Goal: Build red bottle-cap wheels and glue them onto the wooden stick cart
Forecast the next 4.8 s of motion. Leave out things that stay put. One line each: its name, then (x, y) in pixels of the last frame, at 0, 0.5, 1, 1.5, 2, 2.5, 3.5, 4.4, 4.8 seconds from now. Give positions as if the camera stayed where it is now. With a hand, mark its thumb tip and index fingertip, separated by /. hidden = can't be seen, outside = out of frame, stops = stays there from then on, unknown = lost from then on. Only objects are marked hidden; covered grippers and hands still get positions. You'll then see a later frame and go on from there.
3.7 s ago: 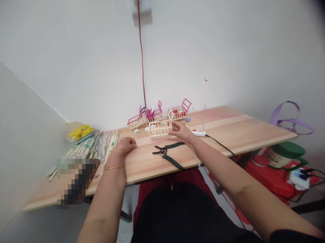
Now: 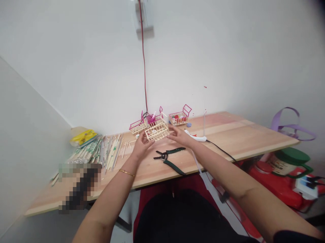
plain wooden stick cart: (157, 131) (154, 132) (155, 139) (154, 139) (153, 139) (153, 139) (154, 139) stops
left hand: (155, 140)/(150, 130) (148, 137)/(149, 135) (146, 138)/(144, 134) (149, 142)/(147, 140) (148, 139)/(148, 139) (147, 140)/(146, 140) (149, 141)/(148, 141) stops
right hand: (167, 135)/(165, 127) (161, 138)/(163, 133) (161, 144)/(164, 139) (163, 137)/(160, 134) (161, 137)/(158, 136) (159, 140)/(157, 138) (162, 138)/(160, 137) (163, 135)/(161, 136) (160, 139)/(159, 138)

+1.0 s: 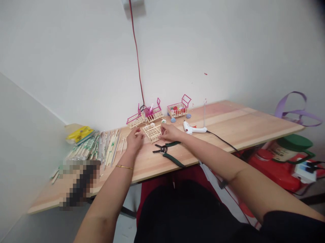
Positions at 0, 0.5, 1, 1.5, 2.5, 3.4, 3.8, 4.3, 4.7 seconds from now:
left hand: (143, 132)/(142, 128) (147, 137)/(145, 134) (146, 134)/(146, 134) (145, 134)/(144, 134) (147, 135)/(146, 136) (148, 135)/(147, 136) stops
right hand: (160, 138)/(162, 132) (161, 130)/(158, 127) (159, 131)/(157, 129) (157, 133)/(155, 132) (160, 132)/(159, 130) (161, 129)/(160, 129) (158, 133)/(157, 132) stops

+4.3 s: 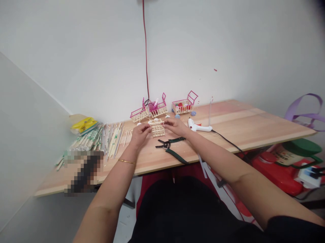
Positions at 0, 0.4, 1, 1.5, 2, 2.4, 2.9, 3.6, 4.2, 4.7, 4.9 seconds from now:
plain wooden stick cart: (157, 128) (158, 128) (158, 128) (157, 128) (157, 128) (157, 127) (157, 127) (157, 127) (152, 125) (150, 120) (150, 119)
white hot glue gun: (198, 127) (198, 127) (198, 127) (198, 127) (195, 124) (213, 111) (212, 118) stops
left hand: (152, 128)/(152, 129) (152, 129)/(152, 129) (153, 130)/(153, 129) (153, 131)/(151, 131) (152, 130)/(151, 131) (153, 130)/(151, 131) (153, 130)/(151, 131) (151, 129)/(150, 130) (146, 126)/(145, 127) (144, 123)/(143, 124) (143, 122)/(141, 123)
right hand: (163, 126)/(161, 126) (163, 128)/(161, 125) (163, 128)/(163, 126) (178, 119)/(176, 118) (198, 128)/(198, 126) (212, 113)/(209, 114) (211, 121)/(215, 125) (198, 120)/(197, 121) (175, 124)/(178, 122) (168, 126)/(175, 122) (152, 138)/(158, 132)

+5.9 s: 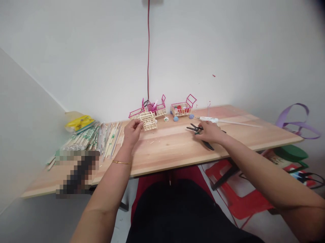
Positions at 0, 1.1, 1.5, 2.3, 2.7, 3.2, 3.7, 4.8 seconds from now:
plain wooden stick cart: (148, 121) (155, 120) (153, 121) (153, 123) (153, 123) (153, 122) (149, 120) (146, 120)
right hand: (194, 136)/(197, 127) (152, 148)/(156, 137) (175, 121)/(178, 117) (177, 132)/(179, 132) (176, 126)/(177, 123) stops

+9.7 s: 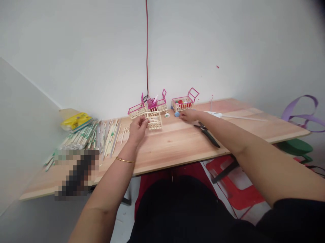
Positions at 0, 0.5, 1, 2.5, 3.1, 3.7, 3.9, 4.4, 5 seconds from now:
plain wooden stick cart: (154, 121) (153, 120) (154, 121) (154, 121) (157, 122) (147, 116) (150, 117) (160, 119) (162, 113)
left hand: (148, 120)/(147, 121) (148, 121)/(146, 121) (148, 121)/(147, 122) (148, 121)/(147, 122) (152, 123)/(151, 122) (142, 119)/(140, 119) (145, 120)/(143, 120) (154, 122)/(152, 118) (158, 117)/(159, 115)
right hand: (182, 118)/(182, 119) (179, 120)/(180, 120) (180, 120)/(179, 119) (184, 119)/(182, 121) (180, 124)/(181, 125) (144, 134)/(151, 140) (159, 128)/(161, 130) (166, 129)/(168, 116) (168, 123)/(168, 113)

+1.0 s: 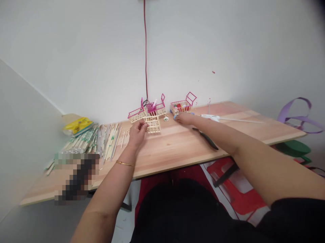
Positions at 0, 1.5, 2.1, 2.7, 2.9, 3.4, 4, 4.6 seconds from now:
plain wooden stick cart: (153, 124) (153, 124) (156, 125) (147, 119) (149, 121) (159, 122) (161, 117) (161, 119)
left hand: (147, 125)/(147, 125) (148, 125)/(146, 125) (151, 126)/(150, 126) (142, 123)/(139, 123) (145, 124)/(142, 124) (153, 126)/(151, 122) (157, 121)/(158, 119) (159, 127)/(161, 117)
right hand: (178, 123)/(178, 122) (183, 122)/(181, 124) (179, 127)/(180, 128) (144, 138)/(151, 143) (159, 131)/(160, 133) (165, 132)/(167, 120) (166, 126)/(167, 116) (166, 128)/(165, 121)

